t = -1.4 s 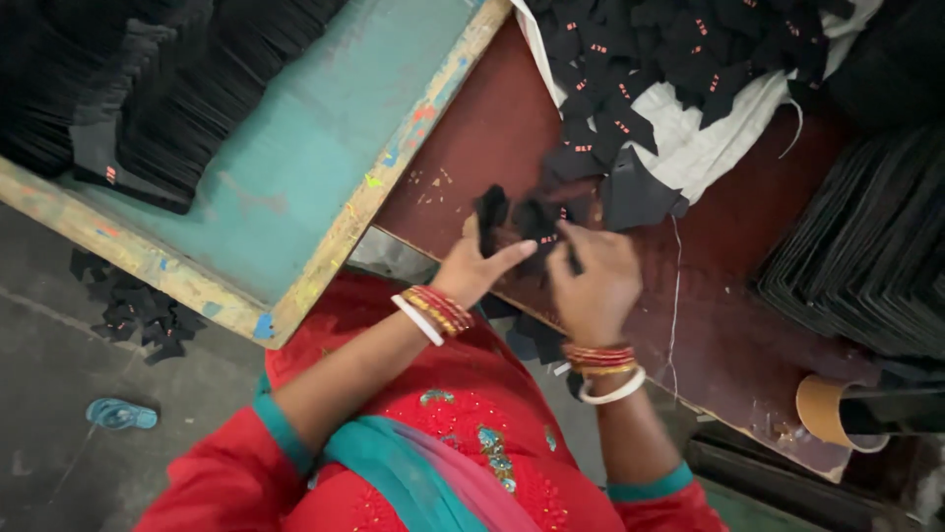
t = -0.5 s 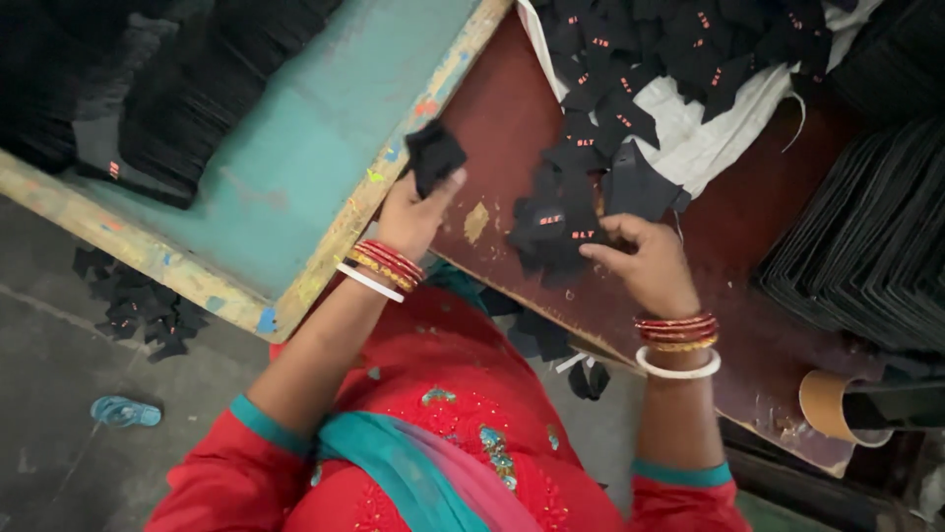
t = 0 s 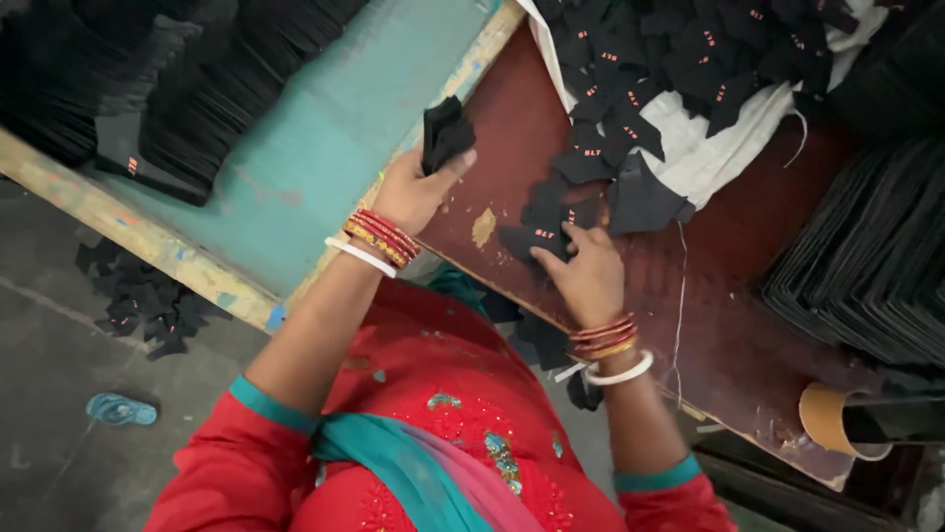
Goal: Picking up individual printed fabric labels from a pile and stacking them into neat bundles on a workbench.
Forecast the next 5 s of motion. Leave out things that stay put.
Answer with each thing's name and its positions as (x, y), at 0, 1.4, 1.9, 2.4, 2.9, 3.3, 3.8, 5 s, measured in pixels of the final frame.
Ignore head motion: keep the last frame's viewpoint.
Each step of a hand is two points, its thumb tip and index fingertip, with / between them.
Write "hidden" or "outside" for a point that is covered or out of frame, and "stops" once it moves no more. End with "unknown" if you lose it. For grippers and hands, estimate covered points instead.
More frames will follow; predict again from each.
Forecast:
bundle of black fabric labels: (446, 136) (513, 220) (472, 186) (461, 199) (477, 206) (522, 254) (480, 185) (428, 174)
black printed fabric label: hidden (555, 222) (555, 222) (555, 222) (555, 222) (555, 222) (548, 242) hidden
left hand: (471, 157)/(459, 170) (504, 196)/(515, 234) (504, 215)/(501, 217) (492, 225)/(488, 223) (505, 237)/(503, 232) (522, 308)/(526, 235) (502, 236)/(489, 217) (466, 210)/(447, 210)
right hand: (539, 249)/(564, 222) (644, 243)/(652, 220) (605, 243)/(629, 235) (561, 273)/(569, 241) (555, 267)/(571, 241) (549, 278)/(557, 265) (540, 277)/(546, 246) (584, 214)/(591, 185)

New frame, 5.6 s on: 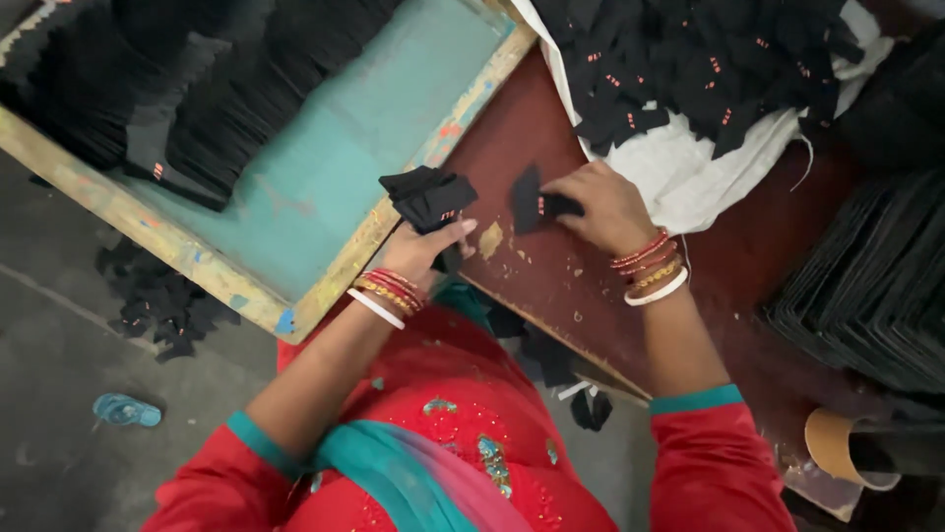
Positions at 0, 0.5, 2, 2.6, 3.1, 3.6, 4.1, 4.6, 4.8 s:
bundle of black fabric labels: (430, 199) (464, 191) (483, 193) (502, 198) (553, 217) (496, 211) (473, 195) (488, 197) (478, 193)
black printed fabric label: hidden hidden (579, 227) (526, 201) hidden hidden hidden hidden hidden
black printed fabric label: hidden hidden hidden hidden hidden (576, 260) (581, 262) (519, 203) hidden
black printed fabric label: hidden hidden hidden hidden hidden (594, 211) (594, 211) (591, 215) (583, 230)
left hand: (465, 227)/(455, 222) (496, 224)/(493, 216) (510, 232)/(504, 223) (521, 240)/(521, 226) (570, 275)/(574, 236) (527, 255)/(519, 232) (501, 234)/(499, 216) (508, 240)/(510, 212) (503, 236)/(505, 210)
right hand: (564, 221)/(546, 188) (576, 202)/(586, 174) (559, 251)/(590, 202) (572, 217)/(603, 219) (588, 249)/(587, 230) (617, 278)/(630, 274) (583, 268)/(610, 246) (592, 225)/(614, 197) (583, 240)/(614, 215)

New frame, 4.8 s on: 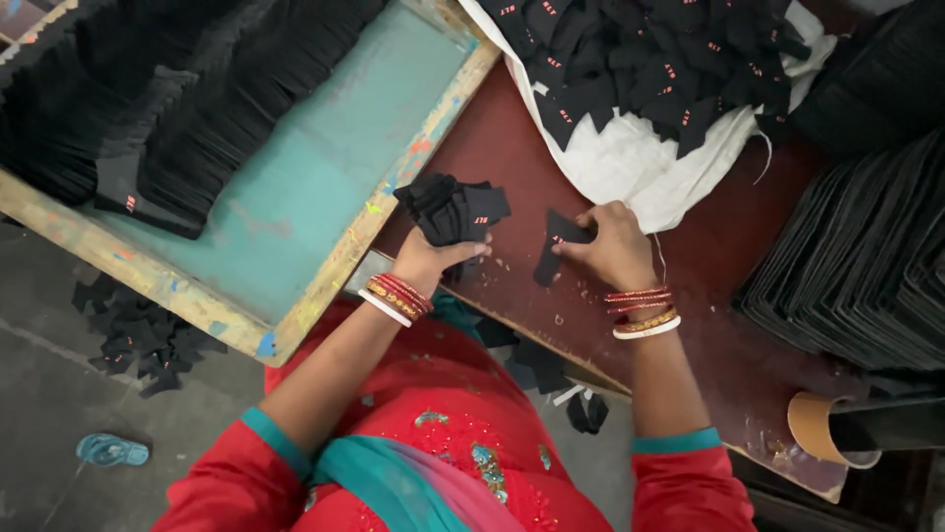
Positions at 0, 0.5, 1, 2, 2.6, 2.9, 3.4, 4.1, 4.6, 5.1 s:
bundle of black fabric labels: (452, 210) (487, 224) (524, 253) (517, 228) (503, 253) (511, 254) (463, 199) (158, 179) (151, 180) (139, 187)
black printed fabric label: (558, 239) (553, 251) (557, 265) hidden hidden hidden hidden hidden hidden hidden
left hand: (479, 250)/(479, 224) (505, 278)/(514, 231) (521, 314)/(529, 265) (533, 277)/(486, 191) (497, 285)/(483, 225) (204, 201)/(108, 194) (226, 170)/(130, 167) (35, 166)/(58, 170) (103, 192)/(110, 151) (181, 205)/(40, 132)
right hand: (559, 249)/(587, 223) (546, 271)/(547, 255) (525, 284)/(521, 284) (491, 274)/(525, 205) (496, 281)/(505, 239) (506, 284)/(521, 251) (450, 237)/(456, 214) (154, 214)/(175, 190) (142, 223)/(184, 176) (249, 197)/(243, 196)

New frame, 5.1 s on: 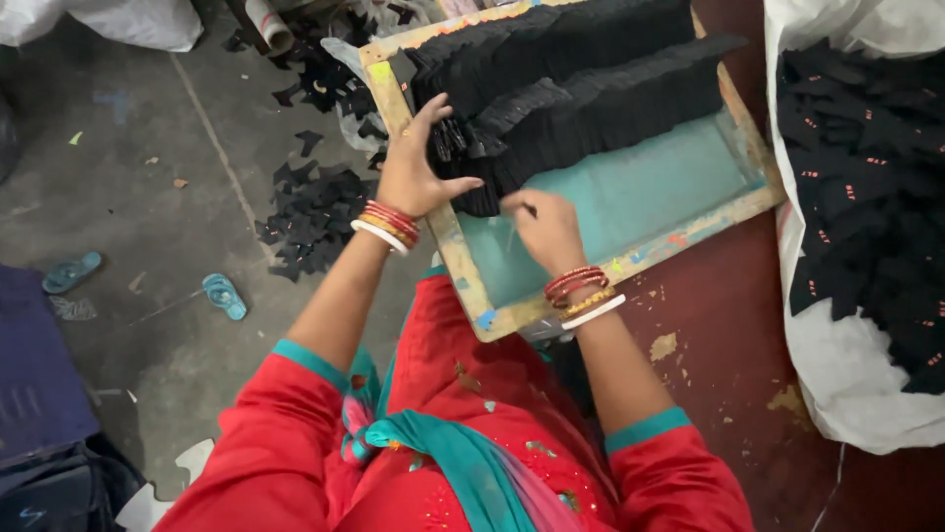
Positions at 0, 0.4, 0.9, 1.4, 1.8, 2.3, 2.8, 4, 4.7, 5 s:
bundle of black fabric labels: (464, 160) (469, 157) (468, 164) (438, 155) hidden hidden hidden hidden hidden hidden
loose bunch of black printed labels: hidden hidden hidden hidden hidden outside outside (777, 385) (803, 373) (803, 373)
left hand: (476, 186)/(441, 93) (481, 159)/(469, 102) (489, 166)/(457, 71) (458, 170)/(429, 89) (454, 175)/(409, 109) (687, 379)/(701, 339) (684, 375)/(697, 340) (639, 359)/(658, 335) (691, 380)/(759, 330) (637, 314)/(632, 301)
right hand: (517, 205)/(510, 200) (519, 234)/(503, 237) (520, 212)/(499, 210) (509, 278)/(478, 276) (790, 355)/(778, 329) outside outside (764, 407)/(765, 397) (711, 383)/(715, 359) (693, 422)/(719, 384)

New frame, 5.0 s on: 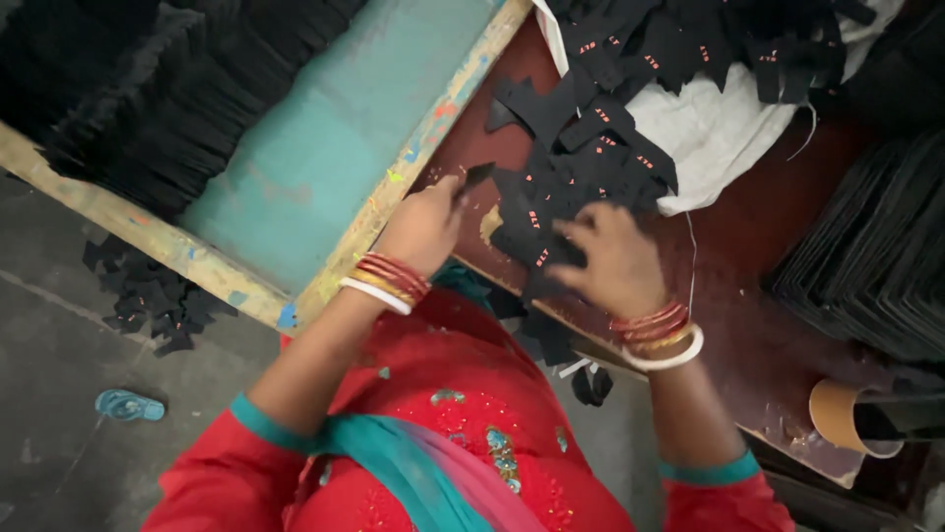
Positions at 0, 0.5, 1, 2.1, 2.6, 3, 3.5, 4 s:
bundle of black fabric labels: (474, 177) (474, 197) (413, 173) (520, 253) (479, 228) (446, 204) (501, 246) (500, 239)
left hand: (463, 202)/(457, 191) (478, 217)/(463, 213) (427, 191)/(437, 210) (529, 285)/(505, 259) (509, 255)/(501, 236) (467, 222)/(465, 216) (512, 268)/(502, 259) (534, 267)/(527, 260)
right hand: (556, 272)/(558, 226) (514, 312)/(548, 273) (552, 232)/(537, 205) (556, 273)/(548, 258) (536, 264)/(540, 233) (544, 274)/(584, 270) (623, 239)/(603, 214) (529, 296)/(529, 279)

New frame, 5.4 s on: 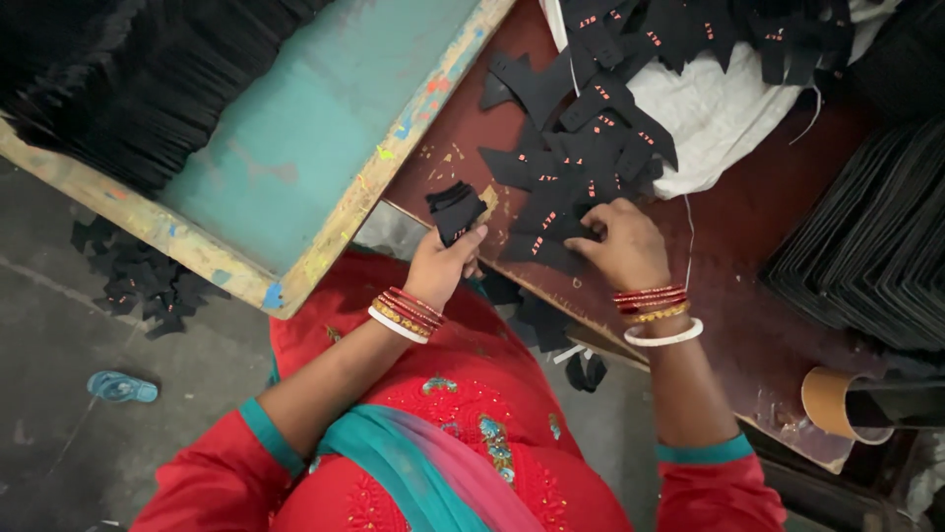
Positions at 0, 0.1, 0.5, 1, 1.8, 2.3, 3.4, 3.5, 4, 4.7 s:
bundle of black fabric labels: (455, 211) (452, 211) (430, 211) (452, 201) (427, 162) (473, 196) (425, 179) (419, 180) (414, 172) (429, 185)
black printed fabric label: (536, 247) (536, 247) (533, 255) (461, 211) hidden hidden hidden hidden hidden hidden
black printed fabric label: hidden hidden (575, 186) (575, 186) (551, 185) (498, 193) hidden hidden hidden hidden
black printed fabric label: (532, 84) (532, 84) (532, 84) (532, 84) (532, 84) (532, 84) (524, 85) (516, 77) (422, 165) hidden
left hand: (480, 232)/(475, 245) (479, 232)/(474, 244) (459, 225)/(454, 235) (481, 226)/(489, 213) (470, 197)/(450, 143) (497, 243)/(490, 225) (463, 207)/(449, 211) (464, 203)/(452, 207) (448, 198)/(442, 205) (460, 208)/(456, 193)
right hand: (570, 245)/(586, 223) (576, 240)/(592, 222) (552, 276)/(567, 246) (559, 205)/(588, 185) (562, 208)/(595, 165) (499, 210)/(502, 163) (540, 119)/(558, 115) (531, 115)/(544, 114) (494, 141)/(528, 122) (492, 209)/(516, 190)

